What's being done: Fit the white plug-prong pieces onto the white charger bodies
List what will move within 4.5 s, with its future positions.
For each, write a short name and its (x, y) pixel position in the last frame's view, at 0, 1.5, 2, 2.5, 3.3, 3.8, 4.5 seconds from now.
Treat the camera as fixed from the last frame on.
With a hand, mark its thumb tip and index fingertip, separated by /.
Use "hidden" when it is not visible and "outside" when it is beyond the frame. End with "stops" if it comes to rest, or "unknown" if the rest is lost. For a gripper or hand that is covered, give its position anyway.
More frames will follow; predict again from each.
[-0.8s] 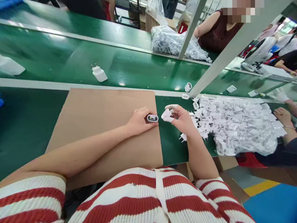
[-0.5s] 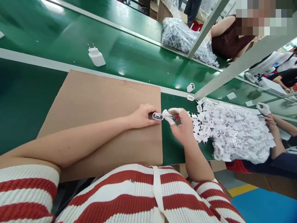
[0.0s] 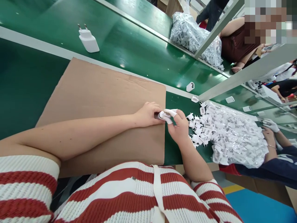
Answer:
white charger body: (161, 115) hidden hidden (160, 114) (161, 120) (157, 120) (157, 120)
white plug-prong piece: (163, 115) (184, 107) (181, 108) (178, 109) (169, 117) (160, 119) (160, 119)
right hand: (167, 117)/(165, 111) (171, 116)/(173, 113) unknown

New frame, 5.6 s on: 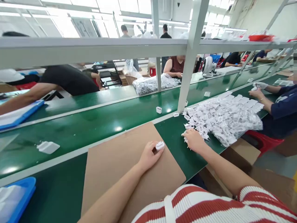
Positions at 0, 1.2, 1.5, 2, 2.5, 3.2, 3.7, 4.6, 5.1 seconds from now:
white charger body: (160, 147) (125, 122) (119, 125) (108, 132) stops
white plug-prong piece: (160, 144) (119, 122) (113, 124) (102, 127) (102, 127) (102, 127) (102, 127) (102, 127) hidden
white charger body: (159, 110) (159, 110) (159, 110) (146, 113) (160, 143) (159, 143) (154, 145) (148, 146) (142, 149)
white plug-prong piece: hidden (171, 138) (173, 135) (170, 137) (166, 133) (157, 140) (148, 144) (144, 145) (134, 149)
left hand: (164, 148)/(162, 147) (125, 124)/(121, 124) (128, 118)/(114, 114) (141, 117)/(138, 115) (162, 150)/(163, 141) (165, 145)/(164, 142) (166, 145)/(163, 143) (163, 146)/(160, 146) (163, 146)/(159, 147)
right hand: (188, 139)/(182, 135) (162, 139)/(162, 137) (164, 141)/(163, 136) (163, 147)/(161, 139) (167, 134)/(166, 132) (163, 139)/(162, 134) (165, 139)/(159, 140) (163, 141)/(158, 139) (161, 142)/(156, 141)

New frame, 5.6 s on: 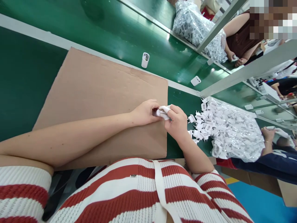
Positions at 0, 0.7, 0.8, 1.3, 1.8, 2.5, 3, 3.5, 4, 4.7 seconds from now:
white charger body: (159, 113) (113, 40) (112, 41) (73, 21) hidden hidden hidden hidden hidden hidden
white plug-prong piece: (162, 111) (108, 33) (107, 35) (92, 29) (30, 1) (30, 1) (30, 1) (30, 1) (30, 1) hidden
white charger body: (145, 60) (145, 60) (145, 60) (134, 45) (169, 113) (163, 112) (163, 113) (165, 86) (154, 53) (92, 25)
white plug-prong piece: hidden (196, 122) (197, 120) (208, 116) (190, 117) (166, 112) (166, 112) (166, 83) (155, 49) (86, 13)
white charger body: (195, 81) (195, 81) (195, 81) (195, 81) (195, 81) (195, 81) (195, 81) (195, 81) (181, 90) (162, 101)
white plug-prong piece: hidden hidden hidden hidden hidden hidden hidden hidden (183, 125) (179, 113)
left hand: (164, 117)/(158, 115) (117, 50)/(109, 44) (115, 50)/(106, 43) (127, 48)/(119, 47) (167, 118)/(163, 110) (167, 117)/(162, 113) (166, 116)/(160, 114) (162, 93)/(160, 90) (153, 62)/(150, 52) (159, 104)/(166, 90)
right hand: (167, 114)/(161, 113) (192, 121)/(185, 113) (190, 118)/(184, 110) (183, 109)/(182, 102) (177, 108)/(177, 107) (169, 111)/(164, 105) (171, 113)/(162, 109) (183, 128)/(191, 113) (184, 126)/(187, 121) (181, 116)/(177, 109)

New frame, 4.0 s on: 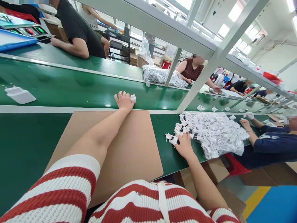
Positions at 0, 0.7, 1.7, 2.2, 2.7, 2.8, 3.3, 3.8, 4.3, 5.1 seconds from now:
white charger body: (133, 98) (88, 96) stops
white plug-prong piece: (133, 96) (83, 93) stops
white charger body: (157, 113) (146, 126) (146, 130) (146, 132) (145, 129) (144, 129) (143, 131) (149, 131) (140, 106) (135, 103)
white plug-prong piece: (174, 141) (163, 131) (151, 134) (152, 132) (147, 129) (146, 129) (145, 130) (150, 129) (142, 104) (135, 100)
white charger body: hidden (172, 106) (172, 106) (172, 106) (172, 106) (172, 106) (172, 106) (172, 106) (172, 106) (164, 105)
white plug-prong piece: hidden hidden hidden hidden hidden hidden hidden hidden (166, 129) (169, 117)
left hand: (135, 102)/(131, 97) (146, 129)/(148, 117) (154, 141)/(149, 131) (154, 145)/(151, 126) (152, 136)/(149, 134) (152, 136)/(149, 134) (152, 136)/(149, 135) (153, 137)/(149, 134) (133, 108)/(129, 106) (162, 108)/(160, 103)
right hand: (175, 141)/(176, 136) (167, 133)/(162, 129) (154, 141)/(153, 131) (156, 136)/(154, 130) (155, 132)/(148, 127) (154, 132)/(148, 128) (154, 132)/(148, 131) (157, 131)/(152, 124) (172, 131)/(167, 127) (169, 120)/(168, 114)

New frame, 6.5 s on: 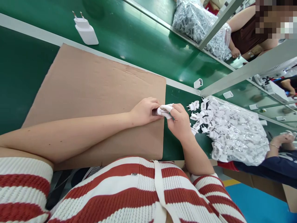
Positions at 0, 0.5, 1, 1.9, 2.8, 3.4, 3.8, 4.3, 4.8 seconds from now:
white charger body: (160, 111) (159, 111) (159, 111) (161, 115) (151, 56) (133, 48) stops
white plug-prong piece: (162, 110) (161, 110) (160, 110) (165, 114) (152, 50) (133, 39) stops
white charger body: (198, 83) (198, 83) (198, 83) (198, 83) (198, 83) (178, 83) (170, 113) (161, 110) (163, 112)
white plug-prong piece: hidden hidden hidden hidden (200, 112) (213, 109) (185, 110) (164, 109) (167, 110)
left hand: (165, 116)/(161, 114) (164, 115)/(161, 114) (163, 115)/(160, 114) (162, 107)/(160, 114) (149, 61)/(143, 53) (165, 85)/(162, 82) (165, 116)/(162, 109) stops
right hand: (167, 112)/(160, 107) (169, 111)/(161, 109) (169, 111)/(160, 108) (170, 113)/(162, 111) (189, 108)/(187, 103) (186, 101)/(187, 97) (174, 106)/(177, 98) (168, 110)/(162, 104) (171, 111)/(162, 107)

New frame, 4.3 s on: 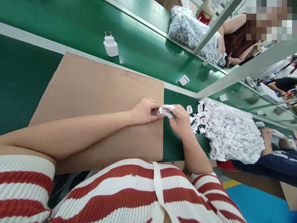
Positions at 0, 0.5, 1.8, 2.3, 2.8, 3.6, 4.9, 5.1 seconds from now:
white charger body: (161, 111) (163, 113) (145, 62) (131, 58) stops
white plug-prong piece: (163, 110) (165, 111) (143, 55) (128, 50) stops
white charger body: (184, 80) (184, 80) (184, 80) (169, 73) (164, 113) (161, 113) (184, 121) (184, 120)
white plug-prong piece: hidden hidden (185, 105) (182, 104) (167, 109) (164, 109) (160, 105) (159, 104)
left hand: (164, 116)/(160, 113) (164, 117)/(159, 113) (144, 64)/(135, 57) (158, 75)/(158, 71) (165, 116)/(163, 111) (165, 116)/(161, 113) (159, 113)/(157, 112) (158, 109)/(158, 106)
right hand: (167, 112)/(160, 106) (169, 113)/(161, 109) (185, 107)/(184, 104) (183, 102)/(180, 103) (172, 110)/(166, 106) (170, 112)/(165, 115) (184, 117)/(183, 113) (181, 113)/(179, 107)

